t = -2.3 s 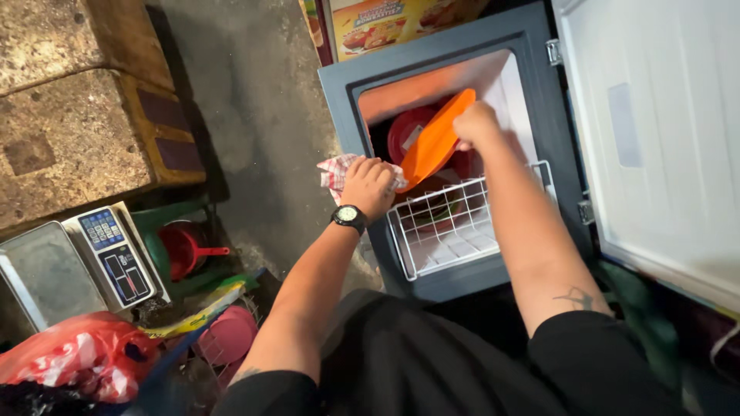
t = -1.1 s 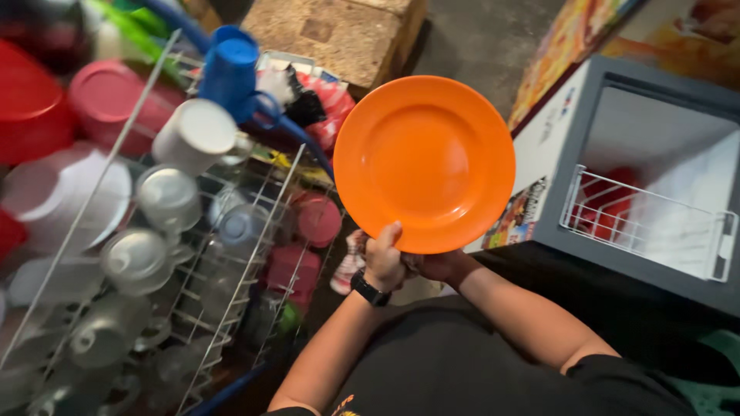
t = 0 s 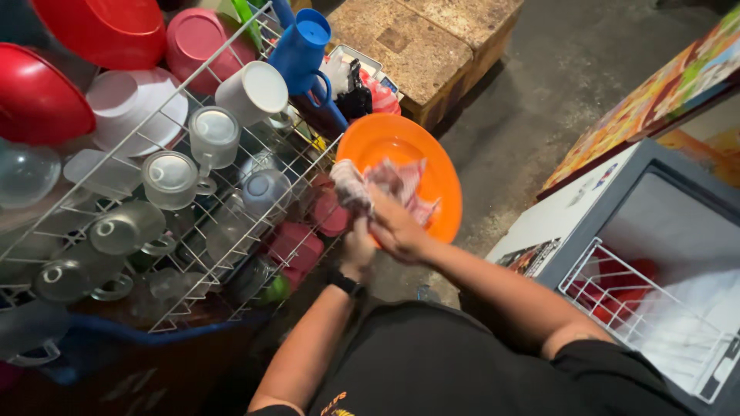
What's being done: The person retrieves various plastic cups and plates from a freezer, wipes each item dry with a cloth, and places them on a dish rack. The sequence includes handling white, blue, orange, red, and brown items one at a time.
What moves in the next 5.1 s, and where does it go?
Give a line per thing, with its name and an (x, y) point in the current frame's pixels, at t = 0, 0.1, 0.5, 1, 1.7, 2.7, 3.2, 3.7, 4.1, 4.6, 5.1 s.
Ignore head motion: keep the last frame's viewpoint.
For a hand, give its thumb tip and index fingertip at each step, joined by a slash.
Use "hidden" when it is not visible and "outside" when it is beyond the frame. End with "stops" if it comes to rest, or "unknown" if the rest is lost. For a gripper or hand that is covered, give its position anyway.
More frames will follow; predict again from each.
orange plastic plate: (400, 179) (377, 171) (422, 200) (422, 202) (397, 185) (401, 200) (377, 203) (374, 189) (355, 175) (346, 197) (275, 172)
red and white checked cloth: (384, 191) (387, 211) (425, 153) (424, 156) (474, 181) (435, 167) (417, 210) (433, 165) (393, 229) (435, 198) (353, 198)
left hand: (363, 210)/(379, 208) (338, 210)/(357, 201) (378, 213)/(392, 206) (375, 212)/(391, 205) (338, 214)/(349, 204) (355, 212)/(373, 234) (325, 207)/(353, 197) (323, 205)/(346, 192) (346, 219)/(368, 207) (311, 241)/(317, 222) (233, 221)/(242, 203)
right hand: (378, 228)/(367, 199) (386, 251)/(374, 225) (388, 171)/(390, 140) (397, 176)/(396, 136) (451, 187)/(442, 182) (435, 142)/(424, 160) (409, 225)/(401, 188) (431, 152)/(420, 156) (386, 250)/(374, 223) (428, 194)/(419, 190) (342, 181)/(332, 174)

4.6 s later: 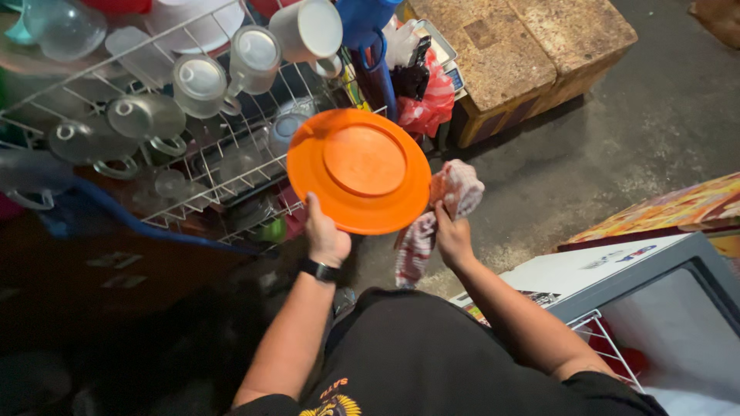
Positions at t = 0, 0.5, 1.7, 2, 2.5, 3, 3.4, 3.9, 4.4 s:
orange plastic plate: (360, 170) (306, 118) (321, 12) (321, 20) (329, 16) (340, 23) hidden hidden hidden
red and white checked cloth: (442, 208) (365, 174) (304, 104) (309, 104) (308, 118) (323, 124) (345, 142) (346, 149) (360, 140)
left hand: (309, 195)/(323, 182) (248, 147)/(264, 135) (296, 75)/(303, 70) (317, 71)/(321, 67) (324, 83)/(327, 80) (332, 81)/(333, 79) (351, 86)/(350, 82) (359, 90)/(357, 84) (358, 129)/(351, 94)
right hand: (437, 201)/(431, 194) (362, 153)/(357, 144) (321, 77)/(313, 68) (333, 70)/(321, 63) (331, 82)/(316, 79) (339, 96)/(320, 94) (364, 120)/(351, 116) (365, 125)/(349, 122) (388, 122)/(366, 115)

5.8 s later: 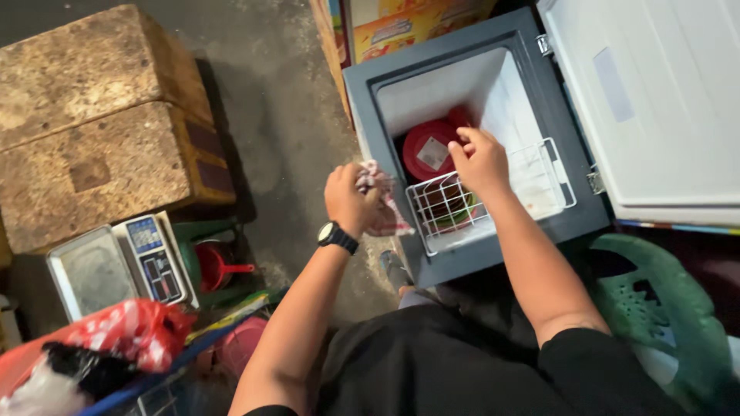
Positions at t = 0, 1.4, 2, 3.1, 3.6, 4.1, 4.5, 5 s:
red plastic plate: (460, 118) (458, 123) (457, 117) (478, 127) (314, 329) (256, 398) outside (225, 402)
red and white checked cloth: (380, 199) (393, 139) (396, 148) (380, 250) outside outside (301, 415) outside
left hand: (375, 181)/(364, 173) (402, 148)/(405, 131) (403, 152)/(407, 135) (353, 214)/(359, 222) outside/(248, 359) outside outside outside
right hand: (453, 146)/(459, 133) (463, 136)/(464, 140) (459, 129)/(452, 107) (533, 117)/(551, 127) (350, 254)/(356, 259) outside outside outside

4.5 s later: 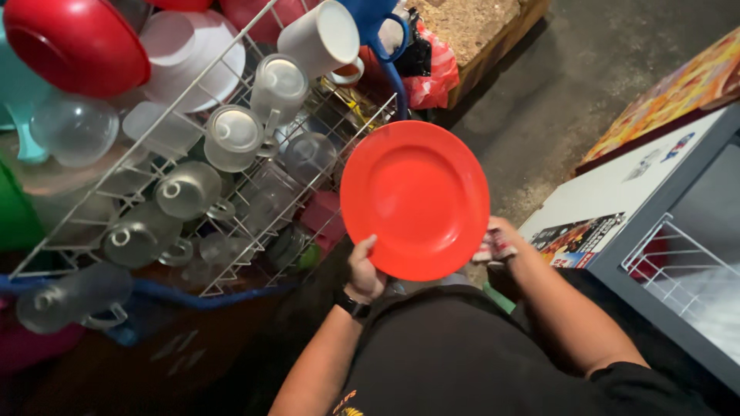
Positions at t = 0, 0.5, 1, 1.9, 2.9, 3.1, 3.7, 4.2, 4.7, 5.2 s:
red plastic plate: (414, 200) (448, 179) (431, 154) (447, 167) (410, 165) (412, 170) (411, 189) (443, 163) (419, 153) (446, 192)
red and white checked cloth: (495, 247) (418, 173) (413, 156) (462, 107) (440, 156) (493, 129) (475, 157) (460, 106) (427, 197) (422, 132)
left hand: (372, 238)/(389, 229) (407, 206)/(421, 197) (395, 190)/(411, 177) (412, 201)/(415, 185) (370, 207)/(380, 187) (365, 221)/(376, 195) (399, 195)/(402, 182) (421, 182)/(429, 172) (381, 209)/(411, 190) (395, 204)/(414, 220)
right hand: (456, 214)/(448, 210) (431, 194)/(422, 172) (434, 206)/(416, 187) (450, 147)/(442, 125) (461, 193)/(444, 180) (484, 140)/(471, 132) (474, 206)/(460, 198) (460, 130)/(452, 131) (451, 234)/(436, 230) (419, 164)/(402, 152)

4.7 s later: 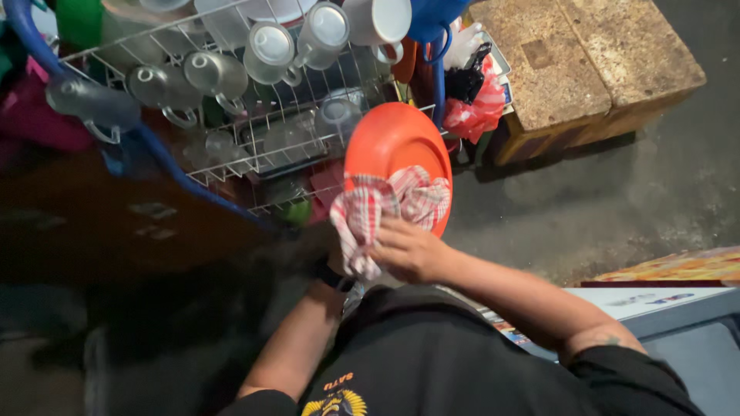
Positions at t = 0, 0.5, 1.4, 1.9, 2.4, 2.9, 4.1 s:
red plastic plate: (398, 173) (409, 223) (393, 198) (368, 201) (365, 193) (387, 215) (323, 177)
red and white checked cloth: (382, 211) (410, 157) (422, 128) (414, 172) (409, 194) (409, 167) (417, 172)
left hand: (341, 203)/(374, 201) (360, 210)/(370, 232) (339, 208)/(352, 211) (313, 215)/(333, 215) (304, 208)/(322, 195) (331, 210)/(347, 220) (256, 211)/(272, 194)
right hand: (385, 256)/(371, 242) (394, 184)/(384, 165) (426, 145)/(413, 127) (407, 208)/(392, 189) (408, 230)/(385, 213) (395, 155)/(379, 133) (419, 203)/(410, 183)

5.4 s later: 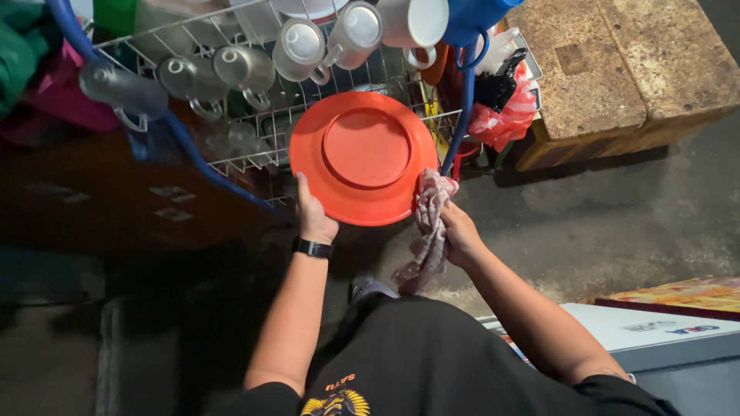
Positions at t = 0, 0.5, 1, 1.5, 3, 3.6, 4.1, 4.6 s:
red plastic plate: (363, 157) (344, 111) (339, 94) (341, 67) (406, 58) (415, 62) stops
red and white checked cloth: (430, 225) (400, 185) (365, 172) (347, 142) (374, 179) (383, 192) (433, 192) (488, 257)
left hand: (298, 174)/(314, 161) (281, 125)/(299, 120) (295, 97)/(301, 95) (329, 88)/(326, 79) (411, 66)/(417, 55) (417, 82)/(410, 73) (411, 224)/(424, 183) (489, 266)/(492, 256)
right hand: (435, 203)/(427, 199) (406, 170)/(395, 166) (380, 143)/(371, 142) (367, 112)/(362, 112) (385, 162)/(377, 160) (398, 176)/(392, 170) (436, 194)/(438, 180) (534, 357)/(554, 363)

